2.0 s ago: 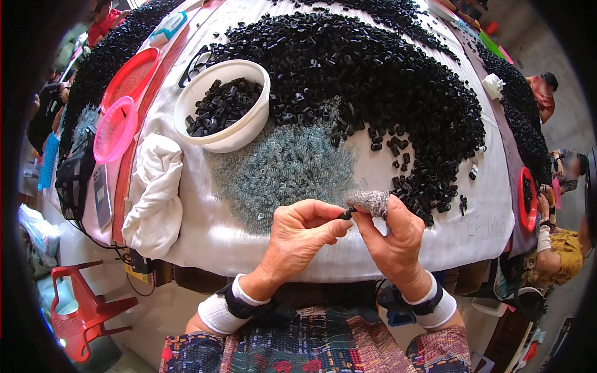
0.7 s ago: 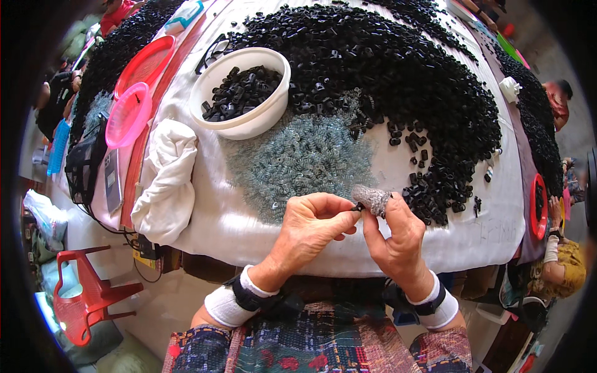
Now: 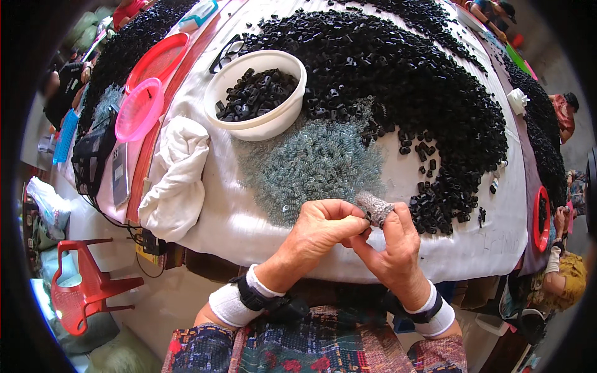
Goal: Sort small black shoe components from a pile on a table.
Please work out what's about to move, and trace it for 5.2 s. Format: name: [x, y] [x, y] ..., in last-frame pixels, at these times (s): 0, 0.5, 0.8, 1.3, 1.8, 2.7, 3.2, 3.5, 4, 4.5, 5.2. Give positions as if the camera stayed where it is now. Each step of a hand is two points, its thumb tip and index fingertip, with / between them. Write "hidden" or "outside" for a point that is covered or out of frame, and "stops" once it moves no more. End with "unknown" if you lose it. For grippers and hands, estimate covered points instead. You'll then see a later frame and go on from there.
small black plastic component: [368, 220] [369, 226] [371, 226] [366, 241] [273, 85] hidden hidden hidden hidden hidden hidden
small black plastic component: hidden hidden hidden hidden hidden hidden hidden hidden [366, 230] [352, 210] [344, 210]
left hand: [362, 220]/[364, 222] [368, 220]/[366, 223] [365, 222]/[367, 223] [362, 229]/[363, 232] [256, 89]/[278, 89] [338, 193]/[348, 191] [345, 201]/[353, 199] [349, 202]/[355, 200] [360, 225]/[362, 217] [342, 212]/[349, 205] [336, 213]/[342, 207]
right hand: [355, 232]/[372, 214] [361, 230]/[372, 216] [360, 233]/[378, 210] [359, 240]/[372, 225] [438, 181]/[440, 177] [398, 186]/[392, 166] [424, 187]/[423, 169] [412, 189]/[412, 166] [372, 234]/[368, 218] [400, 189]/[395, 169] [427, 170]/[425, 163]

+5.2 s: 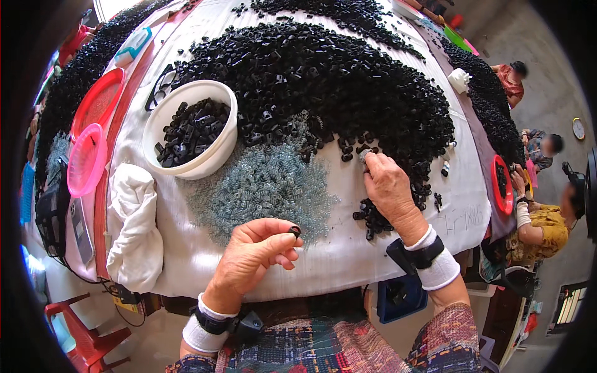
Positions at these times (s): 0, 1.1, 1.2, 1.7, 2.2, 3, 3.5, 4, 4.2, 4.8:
small black plastic component: [295, 231] [318, 233] [318, 233] [320, 234] [319, 233] [309, 227] [323, 230] [321, 235] [320, 235] [315, 231]
small black plastic component: hidden hidden hidden hidden hidden hidden [339, 222] [328, 228] [326, 229] hidden
left hand: [287, 236]/[293, 228] [315, 243]/[314, 230] [317, 243]/[315, 229] [319, 245]/[318, 230] [318, 242]/[317, 227] [304, 235]/[305, 225] [320, 240]/[320, 228] [323, 244]/[319, 230] [321, 242]/[317, 230] [311, 234]/[315, 231]
right hand: [371, 170]/[368, 164] [330, 227]/[340, 190] [327, 230]/[339, 193] [333, 235]/[337, 209] [337, 229]/[337, 208] [367, 170]/[369, 165] [342, 221]/[344, 199] [334, 230]/[338, 213] [333, 232]/[338, 219] [312, 252]/[321, 216]

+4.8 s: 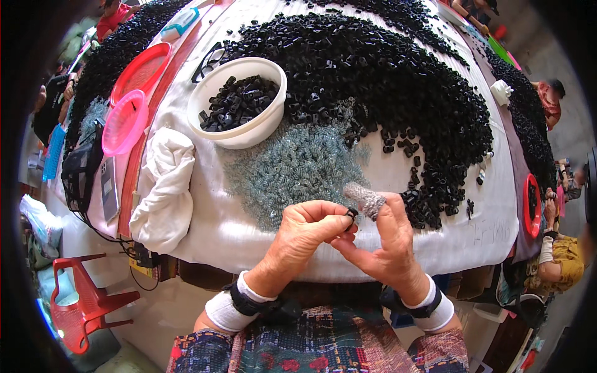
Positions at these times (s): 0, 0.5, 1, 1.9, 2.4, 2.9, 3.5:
small black plastic component: [351, 214] [353, 223] [358, 228] [359, 226] [355, 225] [358, 217] [357, 209]
left hand: [346, 216]/[350, 215] [352, 227]/[353, 228] [353, 233]/[353, 234] [359, 230]/[360, 230] [353, 232]/[354, 224] [355, 224]/[356, 218] [351, 214]/[354, 211]
right hand: [344, 235]/[360, 199] [344, 237]/[358, 216] [347, 241]/[359, 219] [364, 232]/[361, 219] [361, 223]/[363, 209] [367, 216]/[369, 199] [345, 232]/[360, 197]

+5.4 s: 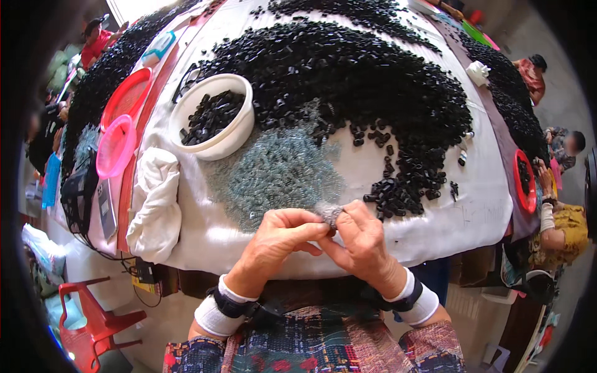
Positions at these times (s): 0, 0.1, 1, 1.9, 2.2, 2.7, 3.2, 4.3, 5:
small black plastic component: [331, 231] [322, 213] hidden hidden hidden hidden hidden hidden hidden
small black plastic component: hidden hidden hidden [300, 181] [300, 183] [309, 192] [296, 186] [310, 194] [333, 185]
left hand: [321, 224]/[327, 224] [313, 214]/[321, 216] [205, 117]/[222, 109] [286, 170]/[296, 169] [292, 183]/[300, 174] [305, 195]/[308, 183] [290, 189]/[295, 179] [308, 198]/[310, 192] [332, 192]/[331, 186]
right hand: [322, 235]/[332, 220] [335, 225]/[346, 209] [383, 170]/[386, 155] [359, 191]/[348, 174] [379, 185]/[376, 173] [359, 197]/[352, 182] [370, 193]/[368, 182] [368, 178]/[360, 160] [345, 182]/[339, 170]

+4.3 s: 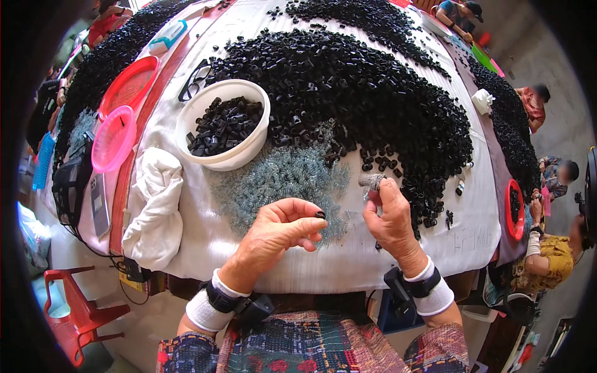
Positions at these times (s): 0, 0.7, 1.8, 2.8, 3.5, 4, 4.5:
small black plastic component: [320, 215] [342, 208] [345, 221] [331, 220] [338, 220] [341, 226] [343, 232]
left hand: [319, 220]/[320, 213] [341, 216]/[341, 208] [344, 229]/[344, 216] [325, 225]/[330, 215] [332, 226]/[336, 218] unknown
right hand: [374, 201]/[369, 184] [354, 206]/[350, 194] [359, 228]/[361, 215] [403, 192]/[402, 184] [393, 184]/[394, 174] [361, 225]/[360, 211] [356, 229]/[357, 216]

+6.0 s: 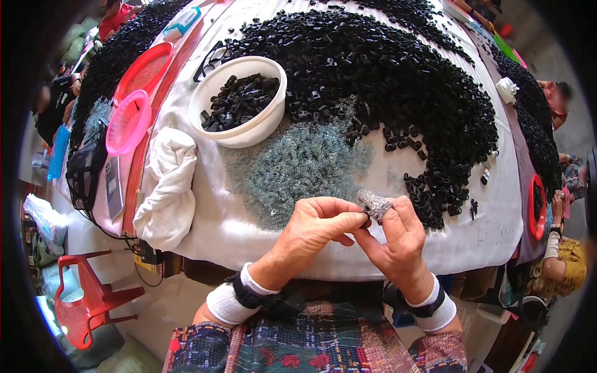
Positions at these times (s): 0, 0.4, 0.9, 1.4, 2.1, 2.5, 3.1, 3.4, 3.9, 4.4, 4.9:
small black plastic component: [367, 220] [362, 218] [363, 228] [292, 142] hidden hidden hidden hidden hidden hidden hidden
small black plastic component: hidden hidden hidden hidden hidden hidden hidden hidden [360, 216] [328, 204] [331, 202]
left hand: [359, 215]/[363, 216] [353, 212]/[359, 215] [356, 223]/[359, 223] [281, 142]/[300, 146] [237, 119]/[258, 108] [279, 159]/[295, 156] [318, 183]/[329, 182] [321, 190]/[331, 187] [348, 206]/[354, 200] [320, 201]/[324, 194] [320, 203]/[324, 194]
right hand: [359, 224]/[372, 208] [354, 226]/[367, 212] [355, 233]/[369, 218] [422, 181]/[422, 176] [413, 173]/[413, 166] [430, 169]/[427, 157] [408, 185]/[409, 167] [394, 191]/[391, 169] [366, 224]/[361, 196] [392, 193]/[392, 178] [380, 195]/[372, 177]

